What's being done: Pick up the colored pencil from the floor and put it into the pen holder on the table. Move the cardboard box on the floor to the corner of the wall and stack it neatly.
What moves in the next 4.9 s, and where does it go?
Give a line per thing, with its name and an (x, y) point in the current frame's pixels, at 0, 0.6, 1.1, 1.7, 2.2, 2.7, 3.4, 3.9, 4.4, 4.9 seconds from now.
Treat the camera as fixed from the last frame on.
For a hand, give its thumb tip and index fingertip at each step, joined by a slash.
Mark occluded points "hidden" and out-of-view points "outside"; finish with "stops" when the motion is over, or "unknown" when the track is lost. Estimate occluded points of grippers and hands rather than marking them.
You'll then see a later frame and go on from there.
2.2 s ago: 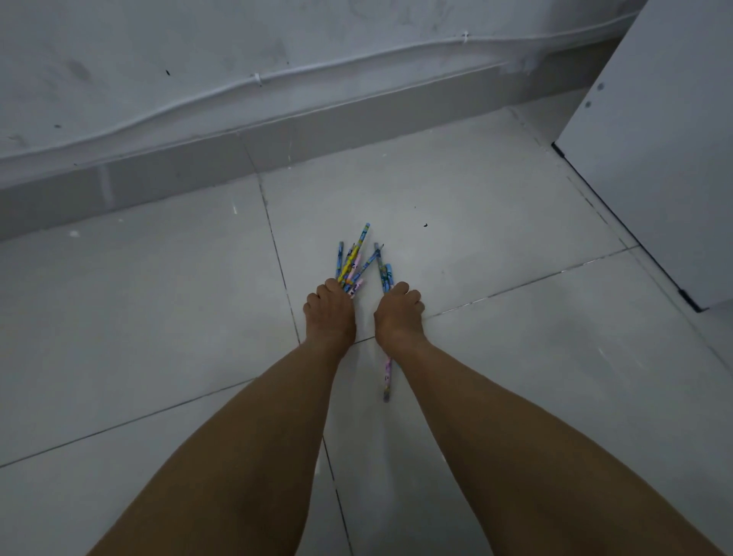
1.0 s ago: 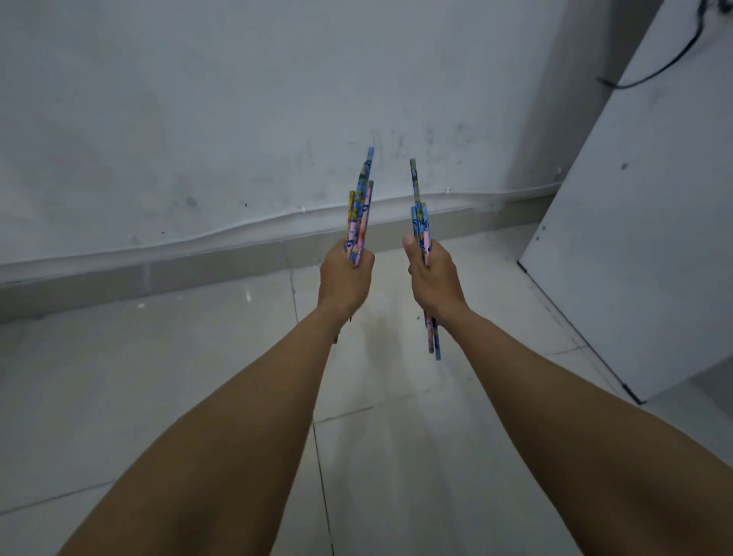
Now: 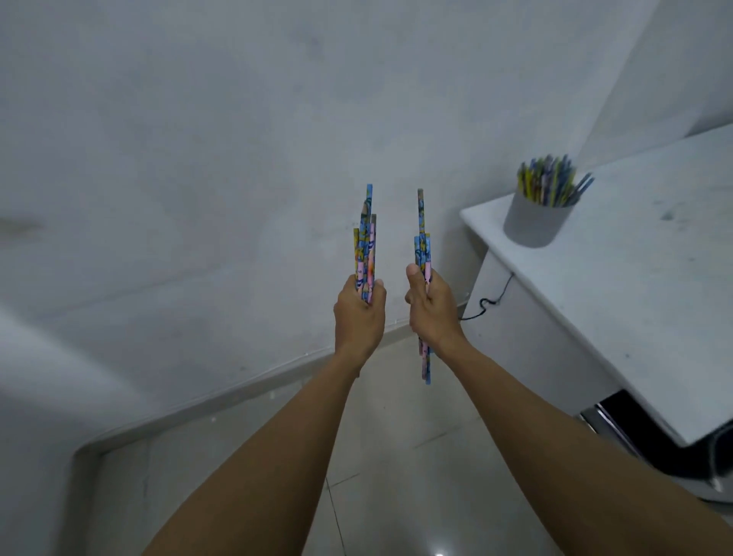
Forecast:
bunch of colored pencils: (364, 273) (433, 150) (511, 90) (561, 90) (541, 148) hidden hidden hidden hidden hidden
bunch of colored pencils: (425, 279) (521, 157) (576, 110) (620, 83) (582, 143) hidden hidden hidden hidden hidden
left hand: (377, 280)/(379, 293) (456, 148)/(454, 168) (533, 90)/(525, 104) (581, 76)/(573, 91) (558, 139)/(549, 148) (558, 131)/(557, 138) (550, 143)/(545, 142) (549, 215)/(546, 213) (561, 348)/(560, 344) outside
right hand: (410, 266)/(411, 293) (506, 136)/(499, 170) (568, 91)/(550, 123) (610, 72)/(596, 93) (571, 134)/(569, 140) (566, 134)/(562, 132) (563, 143)/(559, 137) (563, 207)/(565, 194) (580, 365)/(586, 351) outside

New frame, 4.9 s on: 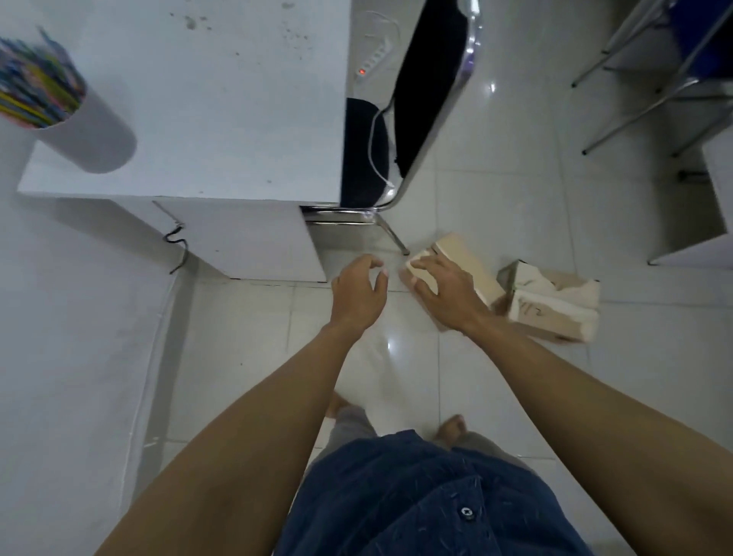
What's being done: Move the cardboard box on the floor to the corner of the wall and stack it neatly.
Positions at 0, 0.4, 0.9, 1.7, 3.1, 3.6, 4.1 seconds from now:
brown cardboard box with torn seam: (458, 275) (458, 275) (458, 275) (460, 283) (500, 278) (499, 279) (433, 377)
left hand: (384, 272)/(382, 268) (501, 319)/(495, 313) (512, 267)/(504, 262) (458, 256)/(452, 246) (498, 265)/(464, 249) (495, 286)/(454, 275) (429, 445)/(375, 440)
right hand: (415, 279)/(413, 264) (534, 330)/(530, 315) (539, 292)/(560, 266) (478, 289)/(498, 278) (535, 270)/(558, 256) (544, 273)/(560, 241) (479, 399)/(484, 331)

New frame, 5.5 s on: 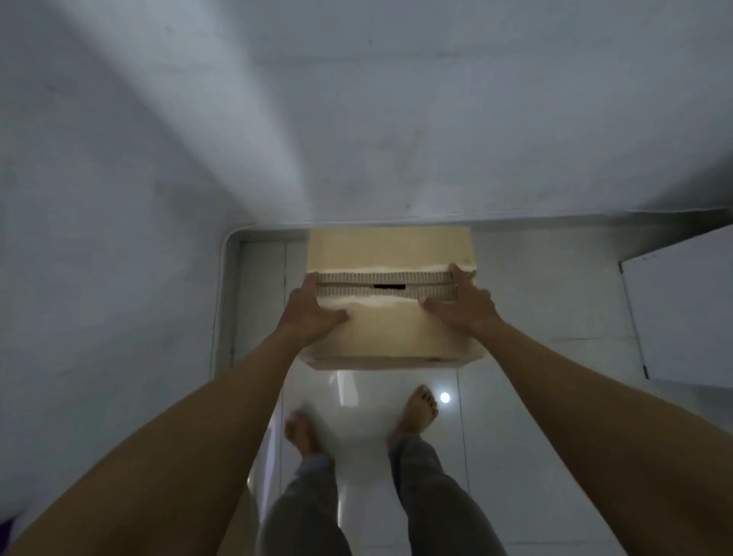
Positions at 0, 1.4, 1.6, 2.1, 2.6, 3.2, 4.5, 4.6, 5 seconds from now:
brown cardboard box with torn seam: (391, 291) (305, 273) (283, 266) (278, 264) stops
left hand: (353, 311)/(321, 276) (298, 310)/(295, 284) (276, 304)/(279, 280) (290, 298)/(285, 279) (301, 323)/(298, 303) (331, 337)/(324, 307) outside outside outside
right hand: (419, 294)/(452, 265) (322, 281)/(332, 257) (311, 280)/(314, 257) (307, 287)/(312, 270) (326, 316)/(327, 291) (356, 336)/(356, 298) outside outside outside

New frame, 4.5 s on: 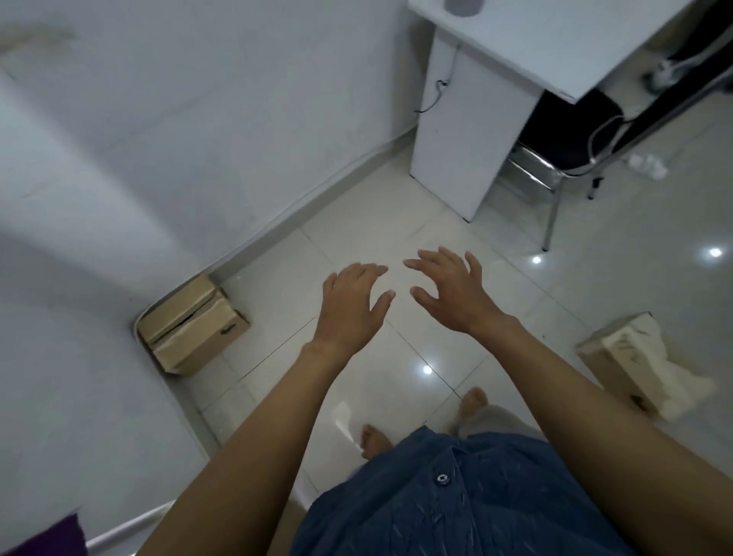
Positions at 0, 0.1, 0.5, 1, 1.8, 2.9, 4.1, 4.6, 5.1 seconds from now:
cardboard box with white patches and writing: (644, 367) (644, 367) (644, 367) (644, 367) (644, 367) (647, 369) (732, 356) outside (637, 281)
left hand: (391, 290)/(384, 268) (424, 290)/(418, 267) (580, 313)/(572, 287) outside outside (637, 358)/(638, 331) outside/(708, 305) outside/(715, 272) (649, 277)/(595, 258)
right hand: (413, 286)/(407, 259) (444, 289)/(440, 261) (587, 333)/(596, 294) outside outside (666, 380)/(700, 382) outside outside (692, 290)/(702, 250)

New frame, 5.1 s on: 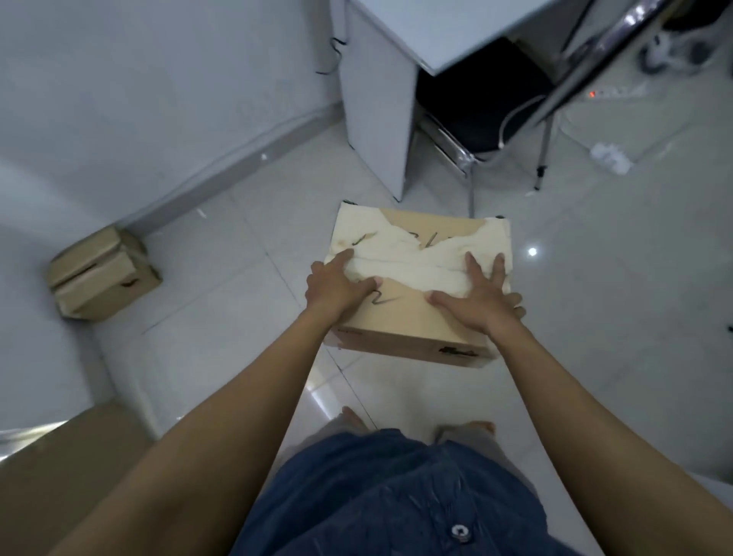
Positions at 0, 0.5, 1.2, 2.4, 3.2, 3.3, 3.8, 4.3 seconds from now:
cardboard box with white patches and writing: (418, 279) (257, 253) (114, 181) outside (48, 245) (53, 248) (44, 251) (37, 251)
left hand: (381, 276)/(351, 249) (218, 258)/(187, 245) (84, 194)/(55, 204) outside (39, 270)/(16, 263) (44, 273)/(22, 266) (37, 278)/(11, 271) (46, 272)/(37, 264)
right hand: (426, 294)/(469, 252) (264, 255)/(299, 201) (122, 177)/(152, 129) outside/(15, 159) (62, 253)/(67, 221) (66, 256)/(70, 226) (59, 258)/(65, 227) (66, 260)/(64, 238)

